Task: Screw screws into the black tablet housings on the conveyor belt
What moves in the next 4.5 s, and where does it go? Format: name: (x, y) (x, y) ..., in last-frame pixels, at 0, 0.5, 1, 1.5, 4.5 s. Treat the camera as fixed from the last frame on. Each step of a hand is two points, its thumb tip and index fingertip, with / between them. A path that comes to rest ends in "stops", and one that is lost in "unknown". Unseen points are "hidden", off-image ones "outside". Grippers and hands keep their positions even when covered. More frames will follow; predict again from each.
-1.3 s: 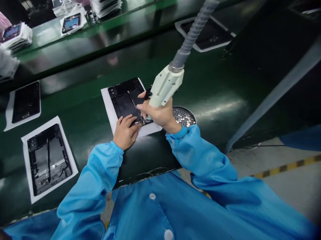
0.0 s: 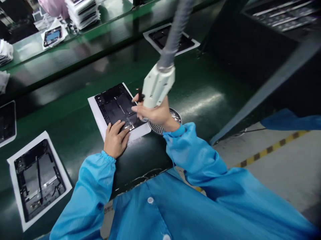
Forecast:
pale green electric screwdriver: (157, 85) (175, 72) (174, 73) (140, 92) (171, 82)
black tablet housing on white sheet: (39, 179) (39, 179) (39, 179) (39, 179) (53, 171)
left hand: (129, 134)/(130, 129) (128, 133)/(128, 127) (128, 134)/(128, 127) (129, 133)/(128, 127) (44, 183)/(42, 180)
right hand: (130, 107)/(133, 102) (144, 90)/(149, 86) (144, 91)/(149, 87) (116, 112)/(120, 106) (146, 98)/(147, 91)

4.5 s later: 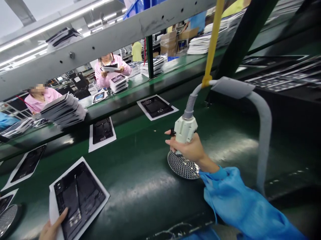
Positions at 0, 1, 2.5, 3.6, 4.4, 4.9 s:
pale green electric screwdriver: (185, 131) (198, 124) (196, 125) (197, 126) (161, 144) (158, 149)
black tablet housing on white sheet: (78, 199) (135, 147) (140, 153) (137, 150) stops
left hand: (70, 210)/(67, 207) (128, 153)/(124, 150) (142, 170)/(142, 168) (153, 170)/(151, 171) (153, 176)/(156, 172) (153, 176)/(155, 173)
right hand: (165, 140)/(166, 135) (175, 134)/(177, 129) (170, 137)/(175, 132) (168, 140)/(173, 135) (144, 157)/(145, 151) (143, 161)/(142, 154)

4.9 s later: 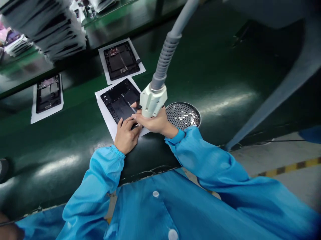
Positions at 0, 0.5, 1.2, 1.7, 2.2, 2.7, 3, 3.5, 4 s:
pale green electric screwdriver: (152, 101) (220, 55) (207, 62) (206, 62) (226, 54) (153, 94) (152, 99) (157, 94) (170, 85)
left hand: (140, 130)/(142, 128) (137, 130)/(140, 127) (136, 130)/(139, 126) (136, 130)/(139, 126) (137, 131)/(135, 125) (140, 131)/(139, 125) stops
right hand: (131, 116)/(130, 108) (171, 80)/(177, 74) (169, 82)/(174, 77) (170, 82)/(175, 77) (171, 81)/(177, 74) (128, 114)/(131, 109) (128, 117)/(129, 110) (129, 113)/(131, 105) (138, 106)/(140, 98)

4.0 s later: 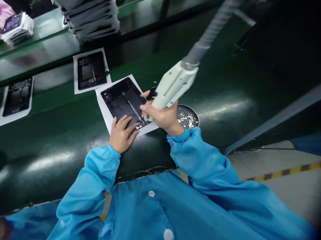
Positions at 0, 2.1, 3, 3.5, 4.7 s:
pale green electric screwdriver: (174, 85) (176, 82) (218, 62) (201, 67) (196, 57)
black tablet housing on white sheet: (125, 104) (125, 104) (121, 103) (72, 73) (72, 73)
black tablet housing on white sheet: (92, 70) (92, 70) (92, 70) (92, 70) (93, 79)
left hand: (138, 131)/(137, 125) (139, 104)/(131, 95) (102, 107)/(96, 112) (88, 79)/(84, 75) (85, 115)/(92, 100)
right hand: (140, 105)/(142, 96) (134, 104)/(138, 93) (187, 78)/(191, 73) (185, 76)/(187, 75) (184, 68)/(186, 63)

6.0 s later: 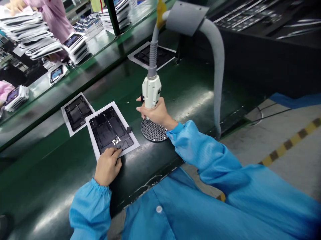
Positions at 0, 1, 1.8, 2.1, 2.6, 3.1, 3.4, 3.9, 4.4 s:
pale green electric screwdriver: (151, 91) (146, 101) (144, 102) (144, 102) (151, 95) (155, 87) (144, 88) (138, 104) (127, 116)
left hand: (119, 157)/(122, 149) (126, 155)/(129, 154) (123, 144)/(122, 142) (123, 142)/(121, 142) (122, 142)/(121, 143) (125, 151)/(125, 152) (128, 151)/(127, 153) (128, 158)/(129, 155) (128, 147)/(131, 144)
right hand: (137, 108)/(138, 103) (133, 112)/(134, 107) (133, 112)/(138, 114) (133, 112)/(140, 115) (136, 113)/(138, 109) (140, 107)/(138, 102) (131, 116)/(128, 105) (127, 135)/(123, 120) (112, 135)/(115, 128)

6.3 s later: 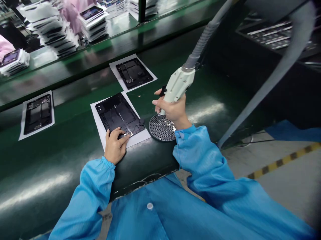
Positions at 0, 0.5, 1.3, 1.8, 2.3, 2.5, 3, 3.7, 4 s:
pale green electric screwdriver: (178, 85) (173, 87) (167, 91) (146, 100) (131, 111) (131, 114) (140, 108) (160, 103) (158, 105)
left hand: (127, 139)/(131, 137) (126, 140)/(130, 136) (125, 139)/(127, 135) (129, 140)/(128, 134) (131, 140)/(130, 135) (131, 141)/(130, 135) (131, 141)/(130, 135) (104, 131)/(99, 137) (108, 136)/(103, 146)
right hand: (152, 101)/(156, 95) (150, 103)/(154, 98) (142, 104)/(145, 95) (122, 123)/(124, 106) (111, 128)/(114, 118) (111, 131)/(115, 125) (115, 124)/(120, 116) (136, 113)/(140, 106) (135, 117)/(138, 107)

